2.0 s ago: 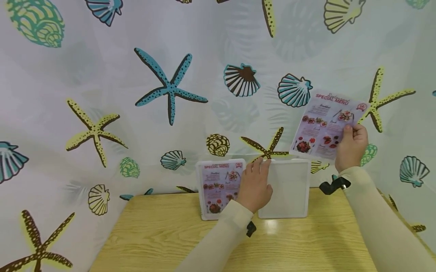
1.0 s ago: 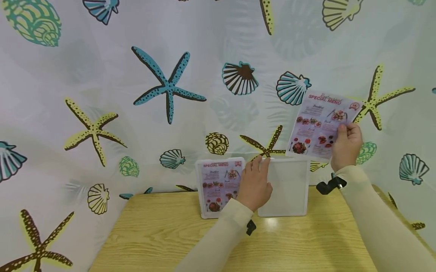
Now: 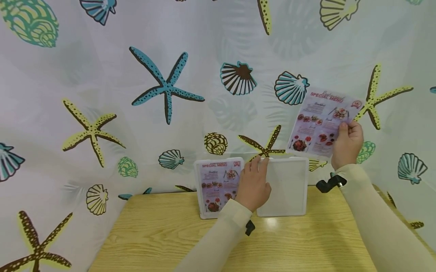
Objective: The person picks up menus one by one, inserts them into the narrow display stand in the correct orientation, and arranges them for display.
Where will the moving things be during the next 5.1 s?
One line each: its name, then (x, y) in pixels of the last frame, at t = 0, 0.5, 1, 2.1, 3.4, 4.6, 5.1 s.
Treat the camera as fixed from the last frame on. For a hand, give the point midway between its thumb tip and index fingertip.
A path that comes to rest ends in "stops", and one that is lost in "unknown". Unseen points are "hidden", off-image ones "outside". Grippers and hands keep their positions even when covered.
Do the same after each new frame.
pink special menu sheet: (324, 125) (320, 129) (311, 128) (295, 130) (289, 132) (279, 134) (279, 135)
right hand: (318, 122) (313, 124) (306, 123) (291, 133) (287, 134) (277, 136) (277, 138)

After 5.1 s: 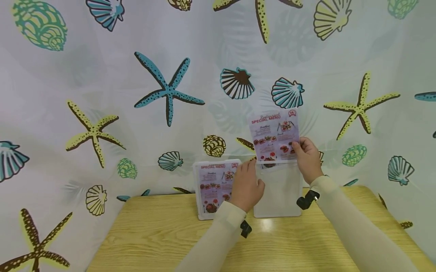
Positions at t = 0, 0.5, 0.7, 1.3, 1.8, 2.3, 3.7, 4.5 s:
pink special menu sheet: (276, 138) (277, 141) (276, 145) (276, 154) (278, 160) (278, 161) (277, 169) (276, 177)
left hand: (242, 165) (241, 163) (242, 157) (241, 153) (242, 156) (243, 158) (243, 154) (243, 151)
right hand: (274, 141) (274, 144) (273, 145) (272, 152) (274, 155) (276, 150) (275, 152) (274, 154)

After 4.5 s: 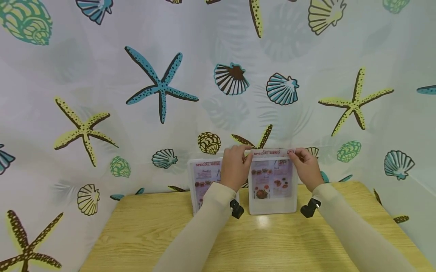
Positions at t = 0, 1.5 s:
left hand: (238, 148) (240, 158)

